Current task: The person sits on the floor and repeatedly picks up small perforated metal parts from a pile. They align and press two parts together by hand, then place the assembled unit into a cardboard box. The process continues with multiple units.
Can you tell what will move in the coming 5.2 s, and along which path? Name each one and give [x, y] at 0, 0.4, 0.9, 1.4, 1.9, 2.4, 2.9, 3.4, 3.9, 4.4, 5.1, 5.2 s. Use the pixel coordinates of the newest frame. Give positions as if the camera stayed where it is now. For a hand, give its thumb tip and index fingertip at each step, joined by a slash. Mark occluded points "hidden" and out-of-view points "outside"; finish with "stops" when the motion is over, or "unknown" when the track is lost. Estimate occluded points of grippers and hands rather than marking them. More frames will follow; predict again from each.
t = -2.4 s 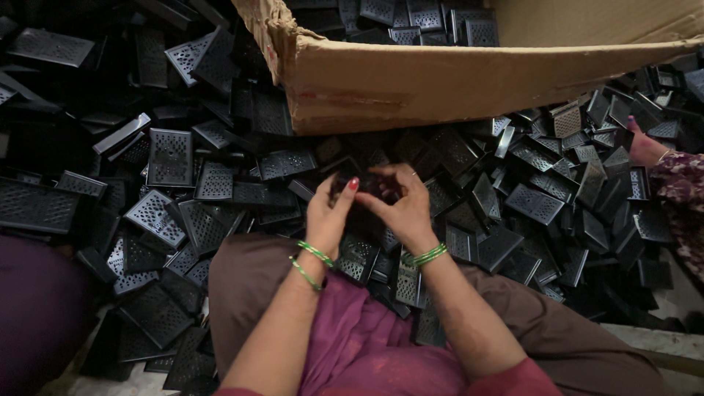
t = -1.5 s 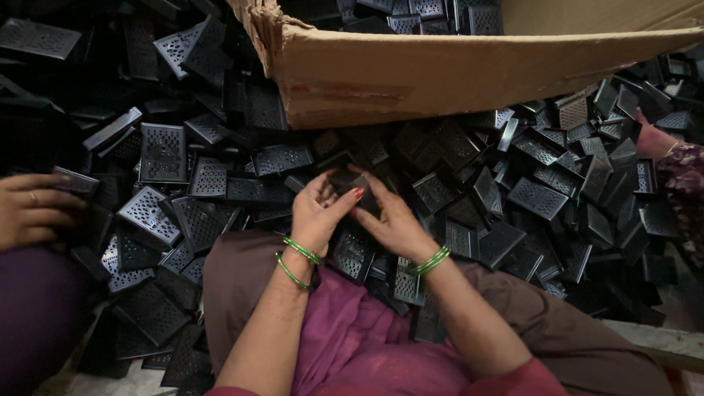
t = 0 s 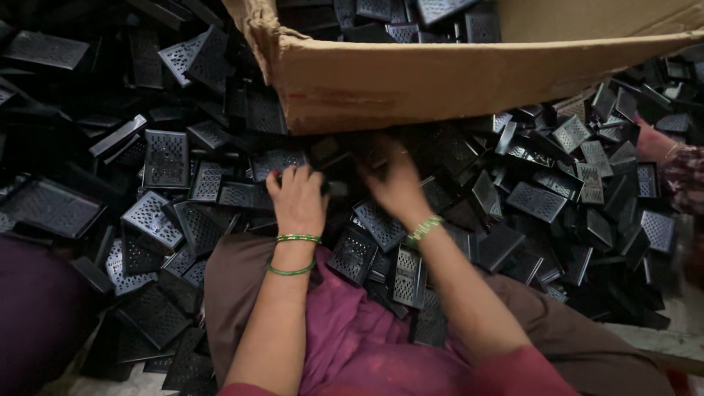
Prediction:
black perforated case half: [321, 187] [316, 178] [321, 189] [309, 179] [326, 178] [323, 181] [328, 178] [341, 172] [343, 180] hidden hidden hidden
black perforated case half: hidden [360, 158] [347, 168] [344, 180] [339, 175] [338, 177] [341, 174] [346, 170] [347, 178] hidden hidden hidden
left hand: [325, 196]/[319, 181] [291, 155]/[291, 165] [297, 162]/[320, 152] [279, 157]/[312, 140] [307, 163]/[327, 144] [306, 167]/[326, 147] [313, 166]/[328, 154] [340, 171]/[335, 164] [328, 168]/[326, 174] [347, 189]/[335, 166] [345, 194]/[318, 171] [345, 192]/[317, 171]
right hand: [364, 171]/[377, 138] [370, 159]/[374, 146] [333, 183]/[353, 159] [335, 196]/[357, 161] [331, 188]/[348, 155] [327, 188]/[343, 159] [330, 183]/[347, 155] [358, 167]/[363, 152] [358, 167]/[369, 147] [582, 44]/[649, 18] [378, 174]/[384, 159] [369, 169]/[372, 158]

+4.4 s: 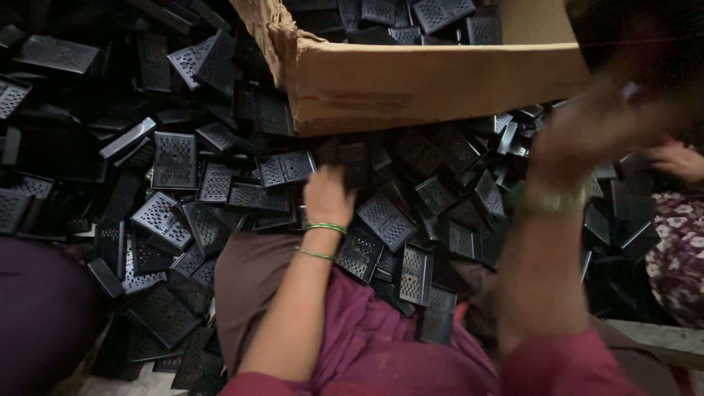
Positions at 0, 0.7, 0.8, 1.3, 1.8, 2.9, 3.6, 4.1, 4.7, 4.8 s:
black perforated case half: hidden hidden hidden hidden [372, 206] [398, 289] [396, 269] [397, 215] [361, 233] [365, 234]
black perforated case half: hidden hidden hidden hidden [433, 226] [419, 290] [414, 276] [403, 219] hidden hidden
left hand: [352, 191]/[340, 169] [349, 196]/[322, 174] [349, 195]/[321, 173] [338, 182]/[312, 161] [365, 225]/[358, 181] [406, 323]/[368, 245] [391, 289]/[388, 264] [404, 252]/[392, 228] [362, 264]/[338, 231] [358, 254]/[329, 225]
right hand: [589, 47]/[658, 21] [382, 177]/[388, 161] [373, 171]/[376, 160] [454, 176]/[453, 157] [424, 237]/[444, 209] [425, 325]/[414, 264] [409, 306]/[424, 249] [416, 228]/[414, 216] [402, 193]/[410, 176] [383, 222]/[387, 204]

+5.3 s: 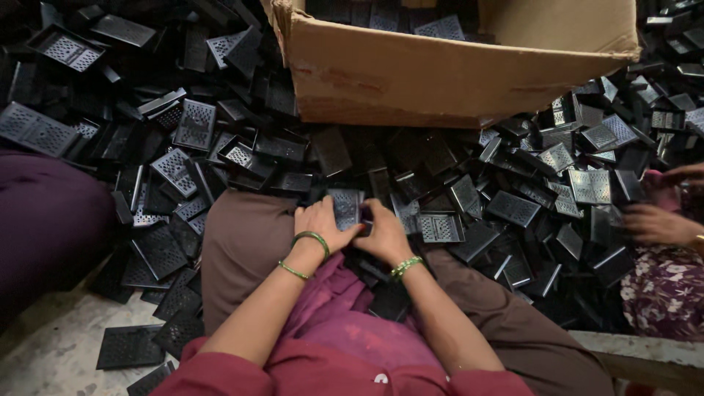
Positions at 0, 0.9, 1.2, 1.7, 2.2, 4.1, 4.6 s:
black perforated case half: [344, 209] [302, 220] [297, 229] [327, 229] [351, 235] hidden hidden
black perforated case half: hidden hidden hidden [422, 191] [364, 237] hidden hidden
black perforated case half: hidden hidden [347, 203] [347, 203] [347, 203] [348, 200] [329, 194]
left hand: [358, 227]/[330, 204] [280, 225]/[259, 180] [266, 218]/[271, 204] [300, 218]/[303, 198] [354, 249]/[353, 219] [369, 214]/[345, 197] [322, 198]/[313, 170]
right hand: [354, 237]/[363, 204] [347, 251]/[350, 212] [374, 200]/[391, 199] [416, 183]/[422, 170] [361, 244]/[365, 220] [505, 7]/outside [348, 247]/[358, 235]

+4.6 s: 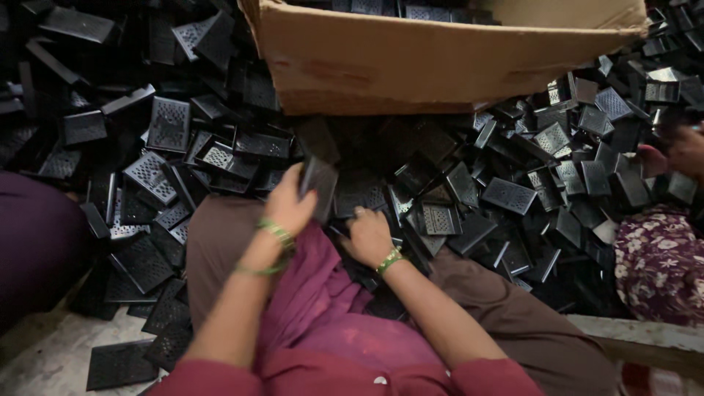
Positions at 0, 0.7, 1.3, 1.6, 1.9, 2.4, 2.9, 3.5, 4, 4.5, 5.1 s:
black perforated case half: [319, 187] [308, 207] [329, 202] [329, 198] [343, 201] [339, 205] [347, 202] [354, 226] [336, 192] hidden hidden
black perforated case half: [359, 196] [396, 205] [348, 218] [350, 217] [353, 201] [348, 205] [354, 202] [357, 227] [339, 192] hidden hidden
left hand: [312, 191]/[300, 162] [322, 219]/[295, 193] [329, 210]/[327, 190] [329, 209]/[329, 188] [343, 222]/[340, 198] [340, 225]/[333, 196] [350, 228]/[337, 190] [339, 213]/[339, 208] [321, 186]/[309, 174] [331, 22]/outside [333, 195]/[330, 185]
right hand: [341, 240]/[351, 227] [414, 195]/[420, 194] [344, 229]/[347, 206] [351, 227]/[350, 203] [358, 222]/[366, 181] [352, 228]/[352, 193] [365, 225]/[360, 188] [368, 206]/[365, 203] [353, 219]/[355, 207] [362, 205]/[372, 169] [429, 199]/[437, 197]

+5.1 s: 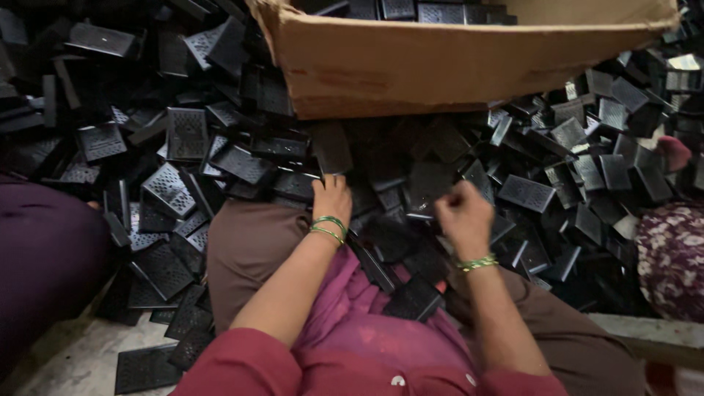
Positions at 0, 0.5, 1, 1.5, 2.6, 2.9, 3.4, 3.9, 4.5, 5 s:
black perforated case half: hidden [330, 195] [354, 244] [325, 233] [300, 216] [302, 215] [301, 214] [321, 211] [424, 213] [417, 218]
black perforated case half: hidden [432, 209] [381, 225] [418, 198] hidden hidden hidden hidden hidden hidden
left hand: [345, 197]/[342, 187] [334, 202]/[330, 185] [345, 204]/[340, 198] [318, 198]/[336, 211] [283, 190]/[301, 178] [287, 189]/[302, 178] [288, 189]/[303, 176] [297, 204]/[307, 182] [124, 261]/[107, 299] [167, 256]/[149, 264]
right hand: [443, 199]/[451, 198] [422, 230]/[437, 207] [379, 230]/[377, 207] [405, 216]/[427, 185] [394, 172]/[400, 155] [356, 190]/[360, 161] [385, 178]/[388, 161] [314, 229]/[325, 176] [417, 220]/[433, 179] [408, 227]/[428, 180]

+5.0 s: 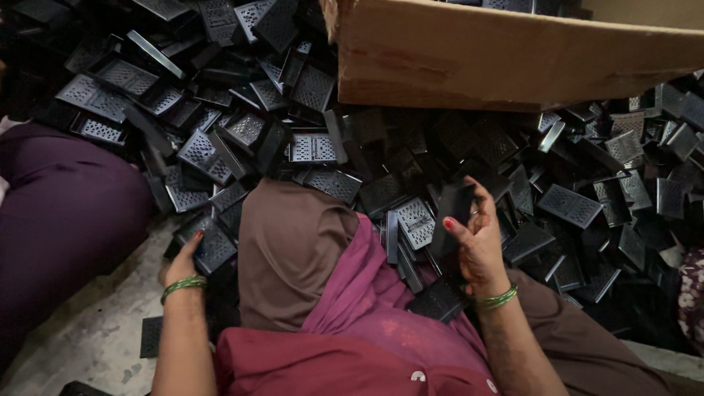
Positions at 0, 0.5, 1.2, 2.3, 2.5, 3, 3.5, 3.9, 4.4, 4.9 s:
black perforated case half: [452, 218] [462, 223] [493, 212] [527, 213] [542, 220] [628, 220] [510, 245] [535, 245] [527, 238] [479, 244]
bunch of black case halves: [207, 244] [286, 177] hidden hidden hidden hidden hidden hidden hidden hidden
black perforated case half: hidden hidden hidden hidden hidden hidden hidden [399, 264] [396, 258] [356, 208]
left hand: [196, 225]/[178, 230] [279, 176]/[267, 157] [230, 272]/[218, 285] [184, 280]/[134, 270] [207, 279]/[164, 255] [220, 214]/[181, 187] [393, 228]/[371, 204] [354, 183]/[345, 172] [385, 279]/[373, 236] [351, 240]/[321, 187]
right hand: [442, 226]/[468, 179] [453, 222]/[482, 176] [489, 215]/[516, 181] [526, 214]/[556, 184] [546, 215]/[574, 187] [637, 222]/[645, 200] [496, 243]/[514, 225] [542, 236]/[548, 224] [575, 237]/[526, 212] [516, 227]/[469, 221]

